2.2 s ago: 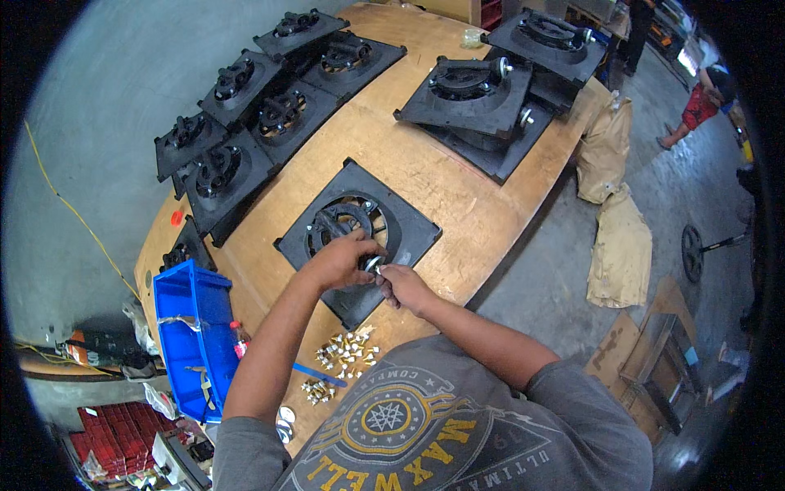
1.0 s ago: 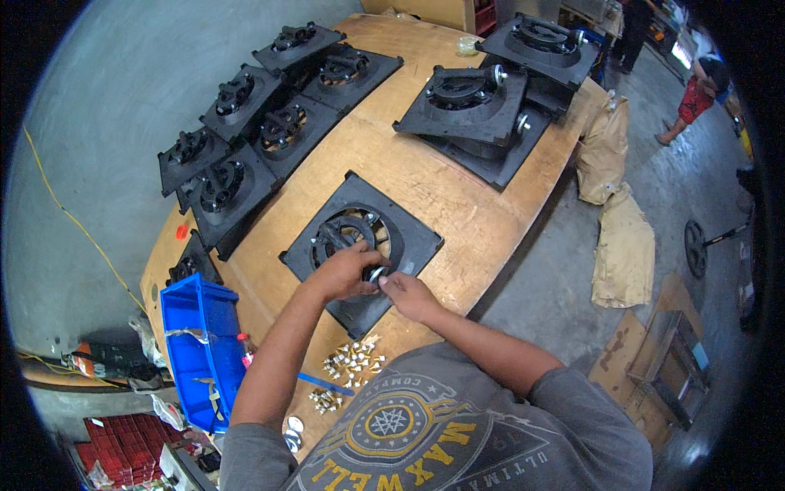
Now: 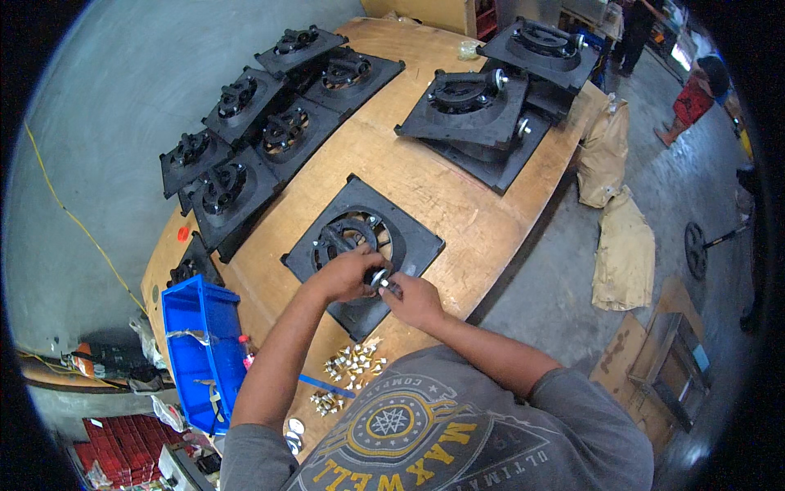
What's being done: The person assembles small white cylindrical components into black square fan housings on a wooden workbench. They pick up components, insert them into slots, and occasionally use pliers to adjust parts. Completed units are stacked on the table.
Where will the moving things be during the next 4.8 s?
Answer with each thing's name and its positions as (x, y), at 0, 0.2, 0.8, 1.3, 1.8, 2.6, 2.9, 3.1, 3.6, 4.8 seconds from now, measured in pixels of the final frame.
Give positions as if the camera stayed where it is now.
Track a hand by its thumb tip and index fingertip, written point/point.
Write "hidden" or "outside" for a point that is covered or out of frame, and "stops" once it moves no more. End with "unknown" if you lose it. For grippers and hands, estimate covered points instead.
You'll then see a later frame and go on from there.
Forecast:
left hand: (371, 292)/(387, 268) (370, 292)/(387, 267) (371, 293)/(387, 267) (369, 293)/(386, 267) (371, 292)/(385, 267) (370, 294)/(386, 267) (370, 294)/(385, 267) (369, 294)/(383, 268) (370, 293)/(385, 267) (338, 406)/(329, 393)
right hand: (383, 286)/(393, 285) (383, 280)/(383, 294) (386, 280)/(384, 295) (383, 283)/(390, 284) (389, 276)/(387, 290) (383, 286)/(393, 288) (384, 280)/(380, 296) (382, 286)/(388, 292) (382, 284)/(390, 287) (358, 251)/(360, 231)

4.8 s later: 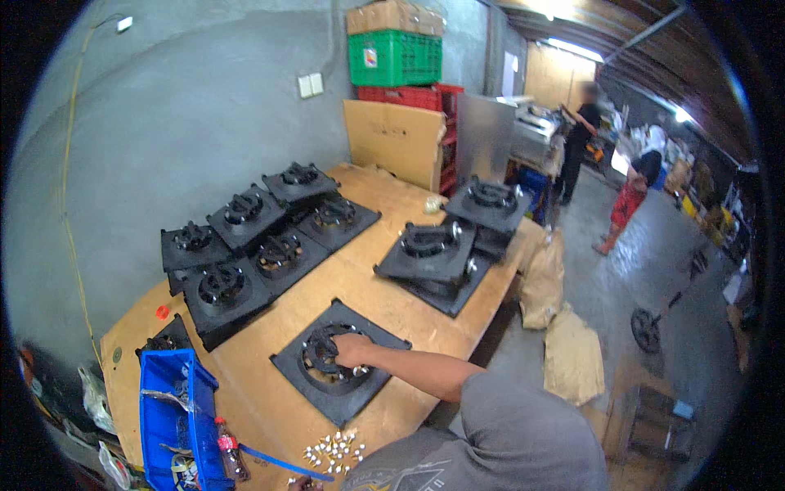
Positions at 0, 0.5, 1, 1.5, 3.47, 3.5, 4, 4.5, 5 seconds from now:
black square burner housing: (337, 361) (401, 273) (434, 244) (439, 238) stops
left hand: (317, 488)/(307, 477) (351, 446)/(341, 437) (378, 427)/(368, 421) (375, 422)/(365, 419) (461, 364)/(462, 357) (461, 363)/(462, 356) (439, 394)/(440, 389) (309, 454)/(299, 451) (241, 334)/(230, 326)
right hand: (338, 359)/(339, 345) (422, 253)/(416, 246) (441, 233)/(436, 227) (447, 222)/(443, 218) (447, 230)/(443, 215) (445, 229)/(441, 213) (435, 286)/(429, 278) (369, 431)/(357, 424) (352, 438)/(345, 433)

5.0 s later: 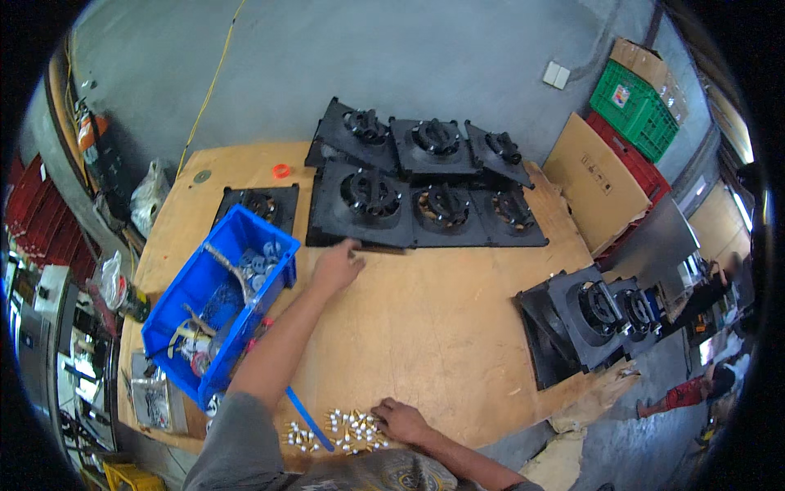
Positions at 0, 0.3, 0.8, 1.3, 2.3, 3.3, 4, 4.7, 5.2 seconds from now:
black square burner housing: (365, 205) (369, 206) (368, 209) (388, 329) (412, 353) stops
brass nozzle with white tip: hidden (394, 406) (400, 392) (476, 404) (467, 413) (458, 414) (377, 404) (338, 386) (272, 409)
small wire springs: hidden hidden hidden hidden hidden (210, 297) (285, 357) (331, 386) (268, 411)
left hand: (363, 261)/(356, 245) (395, 209)/(369, 194) (372, 188)/(370, 195) (396, 331)/(394, 318) (220, 300)/(220, 297) (208, 289)/(208, 288) (277, 355)/(282, 342) (321, 386)/(325, 377) (262, 419)/(264, 404)
right hand: (378, 423)/(375, 412) (397, 413)/(398, 401) (402, 400)/(406, 391) (473, 407)/(477, 406) (462, 417)/(468, 407) (451, 417)/(455, 411) (377, 398)/(378, 408) (336, 392)/(340, 378) (274, 416)/(276, 409)

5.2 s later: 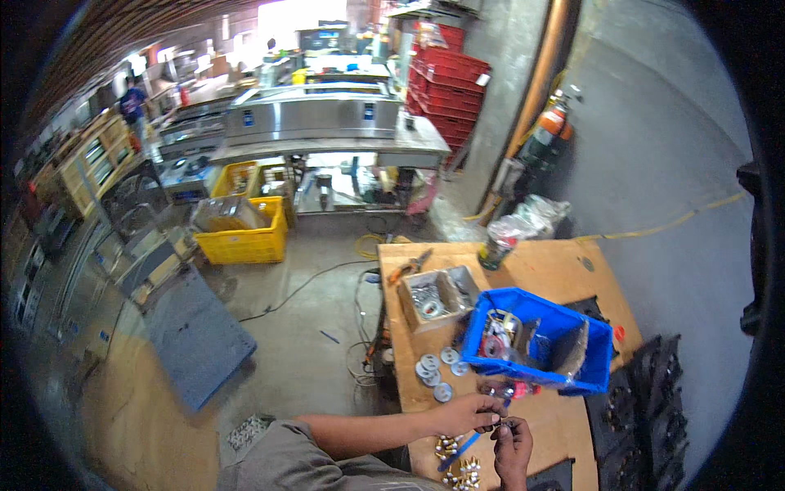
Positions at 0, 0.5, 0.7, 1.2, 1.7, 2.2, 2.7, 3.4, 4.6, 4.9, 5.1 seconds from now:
brass nozzle with white tip: (504, 423) hidden hidden hidden hidden hidden hidden hidden (468, 432) hidden hidden
small wire springs: (502, 421) (472, 403) (473, 407) (476, 414) (478, 413) (467, 420) (471, 423) (470, 425) (460, 433) stops
left hand: (498, 419)/(504, 416) (464, 405)/(470, 402) (465, 415)/(465, 412) (470, 423)/(473, 413) (467, 421)/(470, 408) (462, 434)/(470, 413) (463, 431)/(465, 421) (462, 433)/(473, 420) (458, 423)/(453, 443) (464, 422)/(456, 442) (469, 418)/(469, 426)
right hand: (502, 428)/(501, 426) (470, 407)/(470, 405) (470, 412)/(472, 408) (483, 415)/(480, 414) (482, 411)/(474, 418) (477, 419)/(465, 427) (481, 420)/(468, 429) (483, 421)/(469, 430) (470, 431)/(465, 430) (469, 437)/(472, 432) (473, 435)/(475, 431)

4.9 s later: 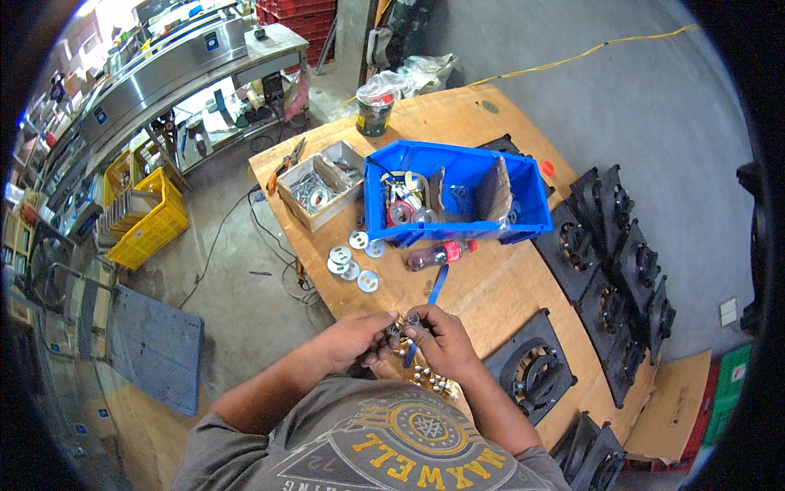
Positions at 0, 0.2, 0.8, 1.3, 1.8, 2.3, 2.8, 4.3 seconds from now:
black square burner housing: (531, 368) (531, 368) (531, 368) (531, 368) (531, 368) (531, 368) (531, 368) (537, 389)
brass nozzle with white tip: hidden hidden hidden hidden (439, 286) (441, 298) (452, 336) (491, 441)
small wire springs: (397, 327) (401, 327) (404, 329) (391, 309) (428, 287) (435, 301) (447, 337) hidden
left hand: (395, 312)/(397, 338) (395, 307)/(401, 316) (401, 323)/(402, 336) (394, 302)/(396, 309) (423, 294)/(428, 287) (432, 312)/(437, 297) (444, 340)/(449, 327) (520, 416)/(526, 399)
right hand: (407, 329)/(409, 320) (411, 325)/(412, 318) (432, 299)/(433, 295) (478, 195)/(491, 183) (432, 291)/(437, 279) (442, 301)/(447, 294) (453, 344)/(452, 329) (489, 443)/(490, 437)

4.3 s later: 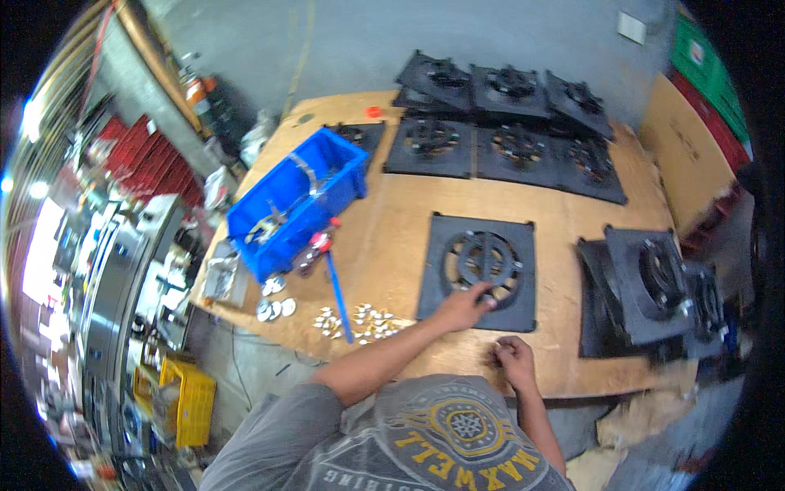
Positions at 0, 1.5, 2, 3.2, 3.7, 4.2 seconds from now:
brass nozzle with white tip: (498, 345) (494, 333) (493, 340) (492, 268) (350, 244) (305, 267)
slotted silver metal disc: (288, 307) (485, 318) (495, 332) (470, 305) (331, 287) (300, 275)
left hand: (494, 304)/(491, 285) (461, 338)/(468, 323) (481, 343)/(482, 336) (473, 333)/(475, 316) (347, 307)/(342, 295) (242, 282)/(241, 270)
right hand: (496, 348)/(496, 343) (494, 340)/(490, 328) (492, 351)/(497, 331) (493, 275)/(492, 267) (347, 251)/(350, 243) (303, 272)/(306, 267)

